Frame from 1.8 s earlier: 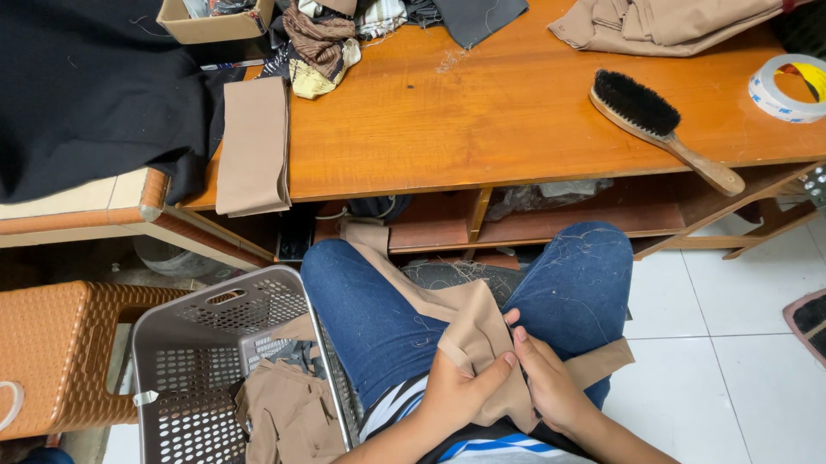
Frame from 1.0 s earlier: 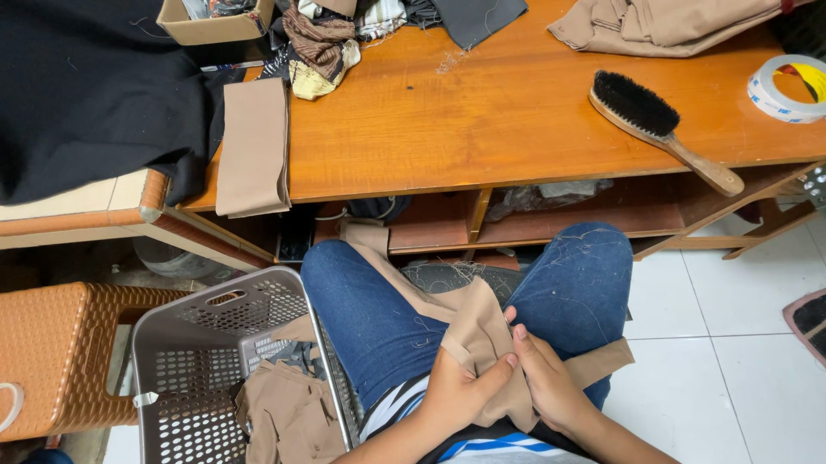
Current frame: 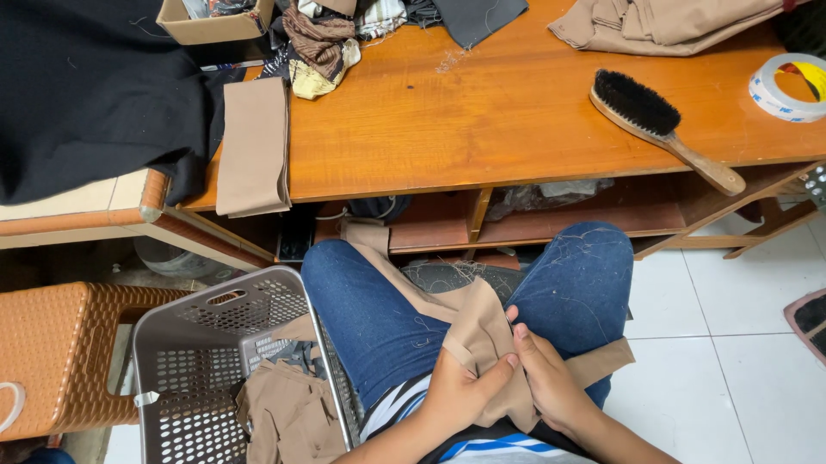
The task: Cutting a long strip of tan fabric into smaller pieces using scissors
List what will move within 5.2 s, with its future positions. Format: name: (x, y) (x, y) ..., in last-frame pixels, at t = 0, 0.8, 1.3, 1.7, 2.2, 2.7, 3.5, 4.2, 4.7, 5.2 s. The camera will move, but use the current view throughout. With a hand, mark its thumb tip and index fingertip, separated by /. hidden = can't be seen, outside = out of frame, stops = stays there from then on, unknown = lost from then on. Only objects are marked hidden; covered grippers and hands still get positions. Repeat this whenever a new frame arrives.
long tan fabric strip: (481, 335) (466, 330) (454, 325) (448, 326) (451, 329) (457, 330) (461, 330) (461, 329) (464, 331) (455, 328)
small black thread scissors: hidden (527, 369) (527, 366) (530, 363) (528, 360) (519, 366) (523, 375) (523, 377) (534, 346) (523, 360)
left hand: (514, 355)/(505, 301) (444, 299)/(447, 288) (490, 343)/(488, 303) (483, 339)/(488, 324) (489, 345)/(492, 322) (494, 348)/(487, 346) (495, 347)/(488, 349) (497, 347)/(491, 345) (499, 354)/(491, 349) (491, 344)/(492, 333)
right hand: (518, 325)/(482, 334) (500, 368)/(511, 376) (503, 368)/(519, 375) (508, 366)/(522, 373) (508, 367)/(522, 371) (516, 342)/(492, 368) (512, 342)/(495, 373) (512, 341)/(504, 376) (500, 349)/(505, 344) (530, 332)/(499, 356)

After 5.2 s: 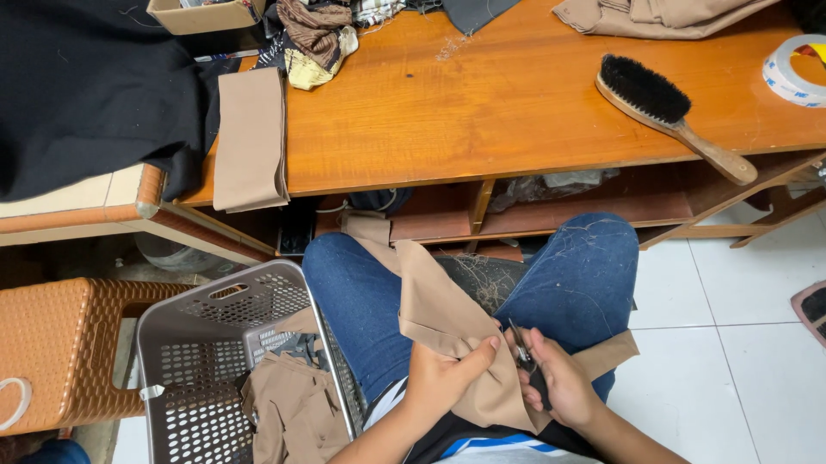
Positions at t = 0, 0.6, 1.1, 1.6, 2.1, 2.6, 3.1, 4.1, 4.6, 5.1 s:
long tan fabric strip: (456, 325) (455, 323) (455, 322) (458, 325) (465, 327) (475, 330) (482, 333) (491, 334) (497, 335) (482, 333)
small black thread scissors: (525, 356) (522, 367) (521, 368) (520, 358) (528, 350) (551, 329) (545, 329) (558, 316) (553, 316) (566, 311)
left hand: (492, 340)/(493, 330) (492, 339)/(482, 339) (491, 339)/(483, 339) (498, 345)/(498, 328) (506, 356)/(500, 343) (514, 367)/(505, 351) (524, 371)/(532, 321) (529, 387)/(535, 321) (532, 393)/(543, 367) (522, 378)/(510, 352)
right hand: (532, 327)/(501, 351) (512, 337)/(510, 378) (512, 335)/(515, 375) (517, 335)/(506, 372) (542, 324)/(506, 344) (521, 323)/(513, 328) (519, 326)/(511, 325) (532, 311)/(518, 318) (525, 313)/(520, 318) (540, 303)/(535, 310)

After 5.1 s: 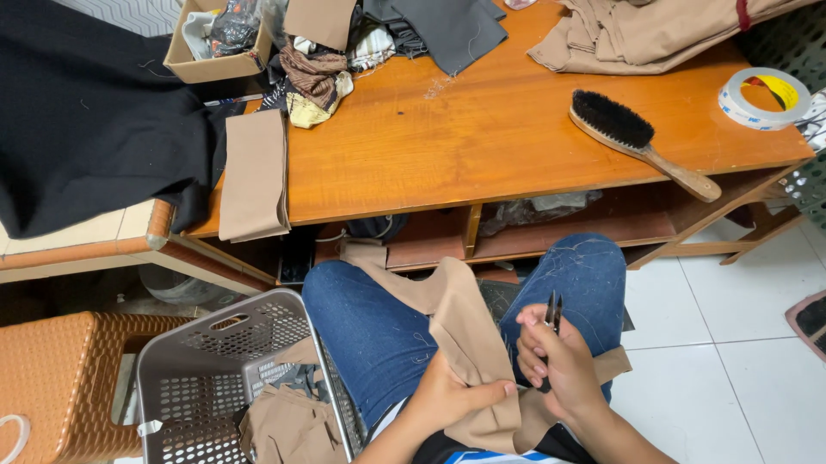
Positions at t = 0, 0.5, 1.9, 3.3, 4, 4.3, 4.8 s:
long tan fabric strip: (472, 345) (452, 342) (456, 341) (455, 337) (458, 337) stops
small black thread scissors: (551, 322) (512, 376) (517, 379) (514, 379) (516, 377) (515, 378) (517, 370)
left hand: (511, 386)/(499, 362) (490, 360)/(479, 356) (496, 357)/(488, 356) (495, 355)/(488, 358) (498, 356)/(490, 352) (499, 357)/(489, 351) (505, 365)/(501, 356)
right hand: (526, 316)/(522, 323) (506, 354)/(504, 392) (508, 347)/(507, 383) (503, 344)/(509, 383) (508, 340)/(509, 380) stops

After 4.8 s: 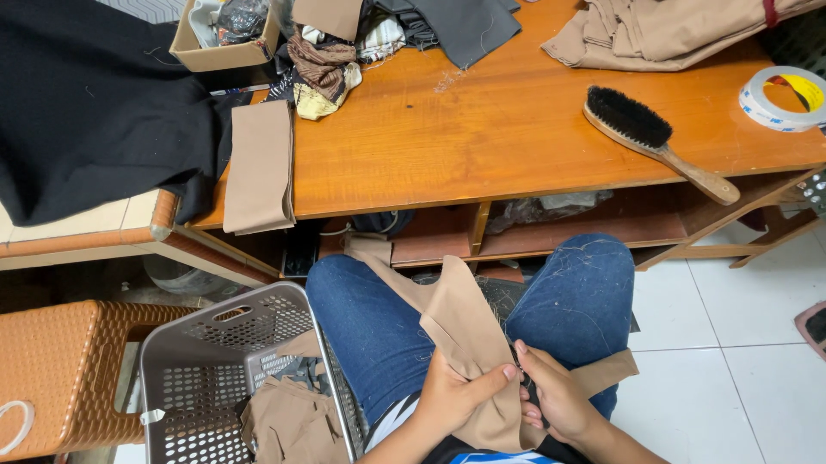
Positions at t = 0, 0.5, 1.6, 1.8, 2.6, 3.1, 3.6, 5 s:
left hand: (512, 368)/(508, 359) (516, 371)/(509, 362) (508, 355)/(513, 358) (510, 356)/(516, 361) (513, 359)/(508, 316) stops
right hand: (517, 343)/(516, 378) (516, 343)/(513, 380) (522, 338)/(520, 375) (522, 337)/(519, 374) (521, 332)/(517, 369) (521, 334)/(491, 344) (518, 332)/(488, 334) (519, 332)/(493, 323)

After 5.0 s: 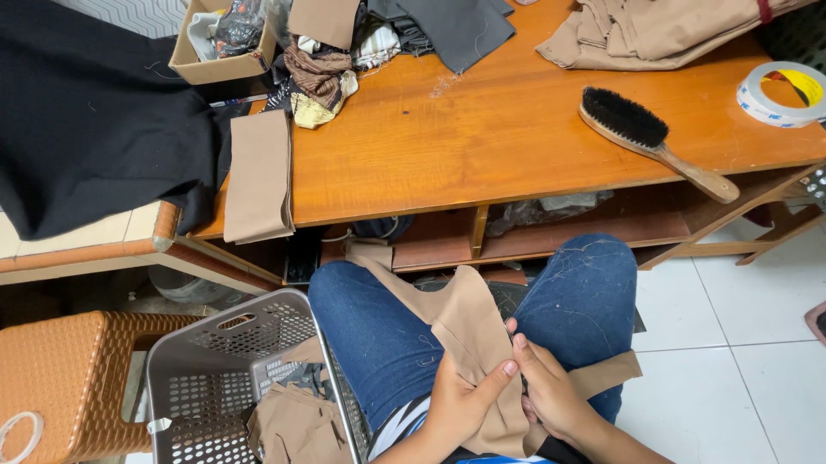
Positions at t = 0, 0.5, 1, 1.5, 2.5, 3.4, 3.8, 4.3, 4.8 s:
long tan fabric strip: (476, 344) (483, 346) (482, 346) (483, 346) (485, 347) (485, 346) (473, 344) (457, 344) (451, 347)
small black thread scissors: (523, 378) hidden hidden hidden (521, 350) (522, 344) (532, 344) (525, 367) (536, 366)
left hand: (512, 363)/(506, 322) (518, 369)/(506, 322) (518, 369)/(506, 322) (508, 360)/(507, 320) (513, 367)/(512, 340) (514, 367)/(511, 335) (501, 360)/(491, 311) (474, 349)/(450, 293) (476, 352)/(489, 342)
right hand: (517, 337)/(491, 328) (522, 332)/(497, 329) (519, 332)/(483, 334) (521, 331)/(491, 333) (524, 328)/(486, 342) (530, 323)/(520, 361) (513, 343)/(506, 348) (501, 374)/(506, 378) (545, 342)/(513, 372)

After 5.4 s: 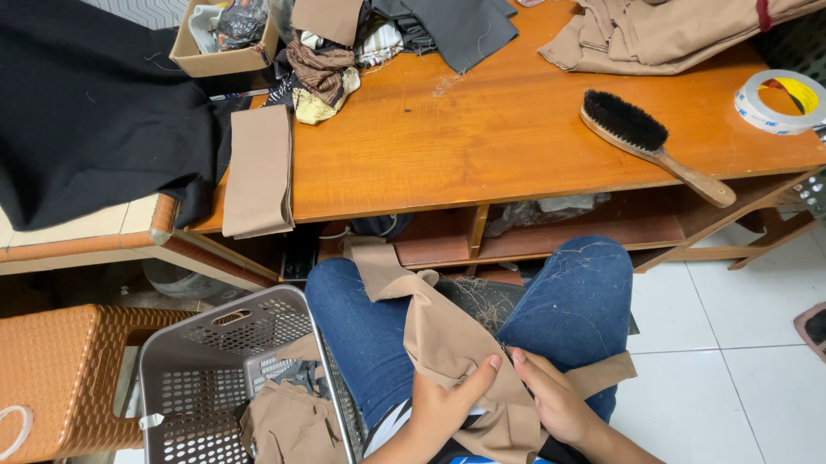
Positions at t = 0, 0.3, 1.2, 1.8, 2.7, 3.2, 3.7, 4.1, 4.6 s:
small black thread scissors: (511, 361) hidden hidden hidden hidden hidden hidden hidden (521, 377)
left hand: (494, 359)/(486, 355) (495, 359)/(489, 357) (498, 362)/(490, 351) (498, 362)/(492, 354) (498, 360)/(492, 354) (497, 360)/(490, 352) (500, 363)/(497, 359) (493, 356)/(492, 351) (499, 361)/(501, 344)
right hand: (515, 351)/(487, 367) (516, 351)/(490, 364) (513, 351)/(509, 379) (510, 349)/(502, 380) (512, 351)/(496, 372) (513, 350)/(497, 374) (512, 350)/(491, 370) (514, 350)/(496, 376) (518, 352)/(496, 354)

